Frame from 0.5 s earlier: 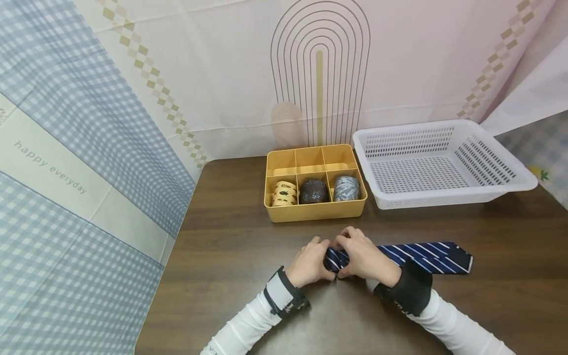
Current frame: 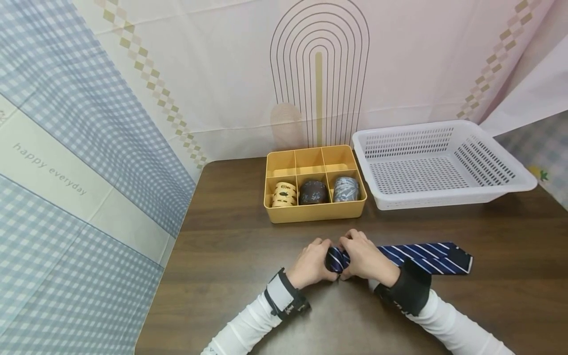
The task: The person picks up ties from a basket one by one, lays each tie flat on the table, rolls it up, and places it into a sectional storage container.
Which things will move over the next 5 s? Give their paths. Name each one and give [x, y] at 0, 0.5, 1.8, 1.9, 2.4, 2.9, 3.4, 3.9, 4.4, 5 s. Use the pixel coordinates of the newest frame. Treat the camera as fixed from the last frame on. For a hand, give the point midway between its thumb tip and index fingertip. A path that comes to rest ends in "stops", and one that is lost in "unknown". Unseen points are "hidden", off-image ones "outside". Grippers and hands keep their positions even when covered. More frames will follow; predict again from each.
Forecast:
navy striped tie: [398, 253] [391, 251] [393, 251] [393, 251] [391, 251] [390, 250] [390, 250] [391, 250] [335, 256] [338, 255]
right hand: [343, 266] [333, 259] [341, 260] [340, 260] [336, 257] [334, 256] [339, 259] [342, 260] [334, 256] [337, 258]

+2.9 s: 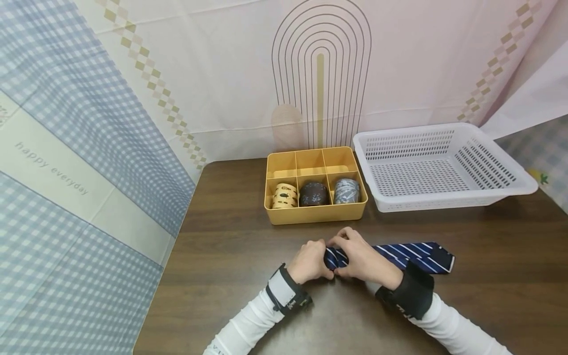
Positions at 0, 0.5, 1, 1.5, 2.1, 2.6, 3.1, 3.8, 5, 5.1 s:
navy striped tie: [390, 252] [391, 252] [391, 252] [335, 258] [338, 257] stops

